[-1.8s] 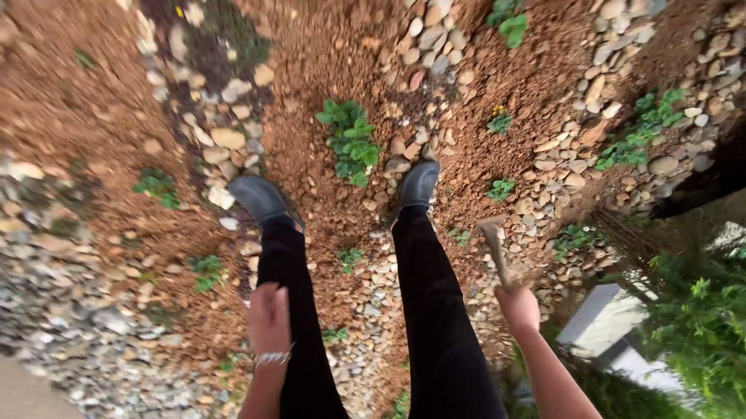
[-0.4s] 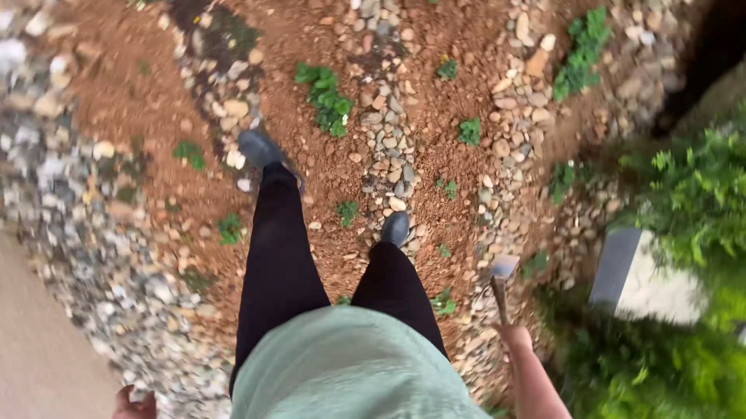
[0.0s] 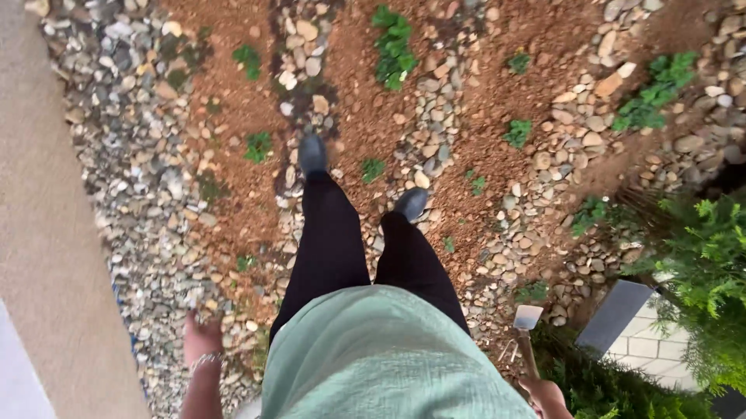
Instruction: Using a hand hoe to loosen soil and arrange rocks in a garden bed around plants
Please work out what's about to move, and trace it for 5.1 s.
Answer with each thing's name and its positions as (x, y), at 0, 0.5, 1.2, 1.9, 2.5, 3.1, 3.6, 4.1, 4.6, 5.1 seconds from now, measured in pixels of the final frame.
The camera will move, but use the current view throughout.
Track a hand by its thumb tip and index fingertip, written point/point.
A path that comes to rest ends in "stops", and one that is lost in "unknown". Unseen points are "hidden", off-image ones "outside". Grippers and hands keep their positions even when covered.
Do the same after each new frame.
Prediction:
wooden-handled hand hoe: (526, 349) (488, 303) (397, 115) (425, 120) (431, 119) (409, 125) (375, 144) (369, 144) (377, 129) (400, 142)
left hand: (219, 318)/(198, 310) (216, 241)/(211, 222) (350, 209)/(352, 220) (371, 204)/(375, 212) (373, 194)/(378, 204) (366, 190)/(371, 196) (347, 180)/(352, 183) (343, 181)/(347, 183) (345, 176)/(349, 177) (344, 173)/(349, 177)
right hand: (519, 378)/(530, 397) (471, 320)/(471, 315) (395, 123)/(398, 138) (421, 125)/(424, 138) (425, 124)/(423, 130) (403, 128)/(403, 130) (367, 151)/(366, 156) (363, 149)/(362, 153) (374, 136)/(377, 142) (394, 152)/(393, 155)

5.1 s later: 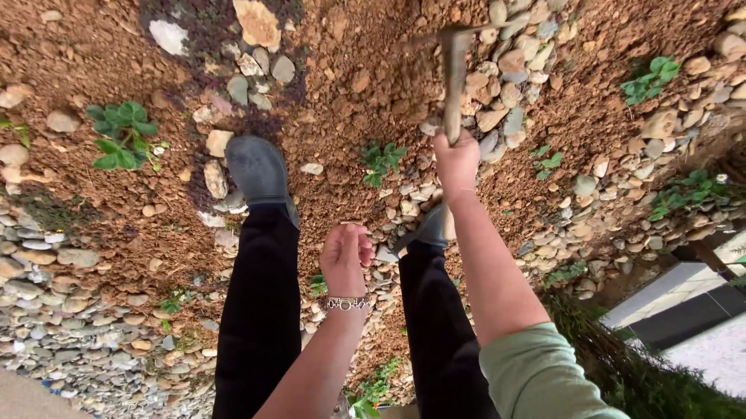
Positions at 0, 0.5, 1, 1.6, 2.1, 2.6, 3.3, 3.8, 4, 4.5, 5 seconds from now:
wooden-handled hand hoe: (452, 114) (484, 105) (492, 130) (428, 144) (427, 145) (315, 127) (319, 121) (325, 131) (370, 136) (402, 149) (300, 121)
left hand: (351, 225)/(364, 232) (362, 225)/(374, 232) (361, 224)/(371, 227) (361, 219)/(366, 221) (355, 219)/(359, 217) (361, 205)/(363, 221) (371, 200)/(365, 215) (375, 201)/(369, 217) (404, 222)/(394, 231) (404, 240)/(373, 233) (351, 214)/(341, 213)
right hand: (440, 136)/(437, 142) (464, 125)/(458, 131) (474, 150)/(473, 161) (411, 161)/(409, 168) (405, 166)/(403, 166) (384, 100)/(381, 110) (406, 105)/(393, 87) (500, 122)/(516, 135) (457, 121)/(413, 130) (396, 141)/(391, 150) (321, 170)/(316, 178)

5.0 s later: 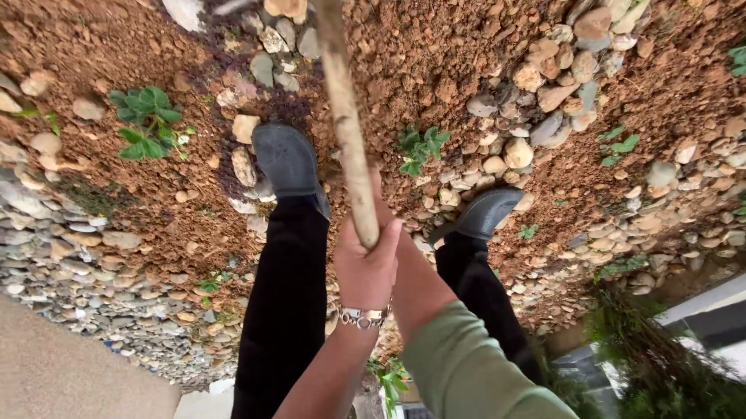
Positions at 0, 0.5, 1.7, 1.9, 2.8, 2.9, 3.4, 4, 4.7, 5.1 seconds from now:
wooden-handled hand hoe: (343, 111) (315, 103) (339, 110) (295, 118) (406, 150) (407, 152) (382, 162) (486, 311) (530, 280) (406, 265)
oblong tan stone: hidden hidden (282, 113) (266, 110) stops
left hand: (399, 221)/(388, 219) (391, 210)/(378, 202) (400, 237)/(388, 245) (361, 230)/(351, 238) (469, 254)/(444, 237) (474, 268)/(455, 249) (466, 257)/(450, 256) (452, 240)/(434, 221) (504, 385)/(473, 362) (420, 339)/(416, 356)
right hand: (359, 156)/(354, 164) (339, 172)/(341, 170) (285, 122)/(290, 98) (275, 123)/(287, 109) (397, 136)/(402, 148) (398, 145)/(397, 153) (366, 139)/(370, 157) (473, 286)/(470, 300) (513, 302)/(521, 323) (414, 303)/(400, 282)

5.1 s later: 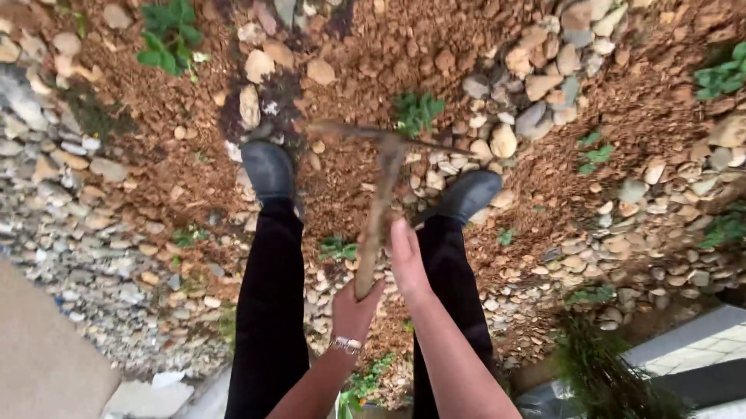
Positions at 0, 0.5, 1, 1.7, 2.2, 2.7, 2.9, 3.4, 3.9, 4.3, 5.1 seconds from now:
wooden-handled hand hoe: (380, 209) (220, 159) (235, 142) (307, 132) (361, 112) (370, 106) (370, 111) (374, 172) (387, 182) (378, 177) (377, 160)
rounded tan stone: (321, 72) (318, 69) (296, 36) stops
left hand: (382, 282)/(376, 299) (284, 201)/(290, 221) (290, 191)/(295, 212) (349, 215)/(349, 227) (335, 210)/(330, 205) (316, 202)/(312, 199) (286, 200)/(283, 198) (280, 194)/(275, 193) (298, 194)/(291, 191) (298, 188)/(292, 187) (301, 186)/(293, 184)
right hand: (380, 214)/(371, 208) (318, 87)/(331, 65) (297, 56)/(311, 19) (282, 124)/(295, 130) (341, 109)/(365, 108) (351, 96)/(365, 99) (354, 108)/(367, 115) (358, 164)/(373, 174) (368, 177)/(381, 185) (365, 174)/(370, 181) (359, 156)/(367, 172)

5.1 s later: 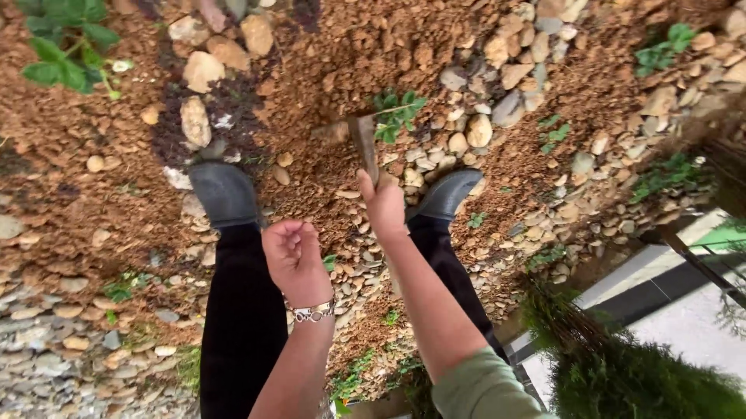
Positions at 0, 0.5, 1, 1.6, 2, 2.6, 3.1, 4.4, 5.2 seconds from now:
wooden-handled hand hoe: (373, 175) (469, 133) (454, 144) (419, 167) (422, 161) (420, 187) (398, 206) (323, 206) (349, 208)
left hand: (306, 225)/(298, 224) (320, 224)/(313, 225) (324, 224)/(317, 224) (314, 226)/(307, 223) (331, 251)/(324, 246) (357, 273)/(357, 268) (361, 275)/(359, 268) (360, 261)/(354, 273) (381, 254)/(368, 272)
right hand: (354, 174)/(362, 188) (463, 114)/(456, 127) (438, 146)/(456, 155) (405, 169)/(417, 183) (407, 166)/(419, 178) (408, 191)/(418, 195) (392, 196)/(386, 202) (420, 120)/(410, 121) (447, 174)/(446, 177)

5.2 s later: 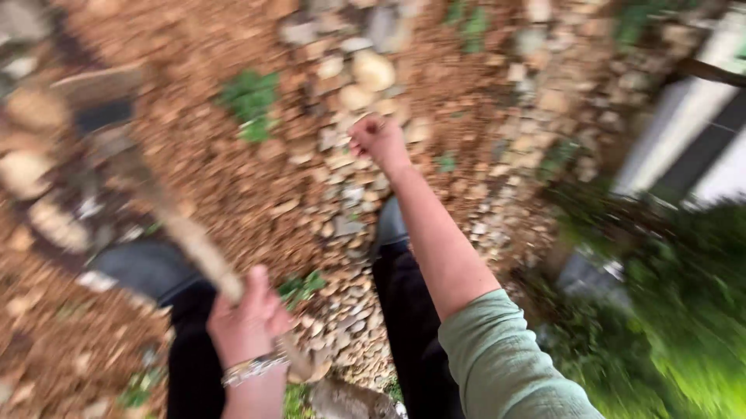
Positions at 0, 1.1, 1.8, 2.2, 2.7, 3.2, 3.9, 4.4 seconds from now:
wooden-handled hand hoe: (186, 235) (192, 227) (194, 229) (198, 224) (200, 230) (202, 230) (314, 217) (349, 216)
small dusty pebble: hidden (298, 144) (303, 155) (296, 153) (319, 121) stops
left hand: (261, 266)/(262, 292) (268, 272)/(274, 291) (273, 273)/(273, 293) (275, 270)/(277, 290) (272, 274)/(271, 291) (274, 275)/(272, 289) (355, 291)/(346, 293) (380, 313)/(354, 305)
right hand: (352, 130)/(352, 133) (310, 151)/(308, 139) (310, 154)/(307, 157) (306, 160)/(302, 154) (340, 110)/(329, 123) (305, 139)/(296, 137) (334, 186)/(296, 192) (330, 185)/(333, 186)

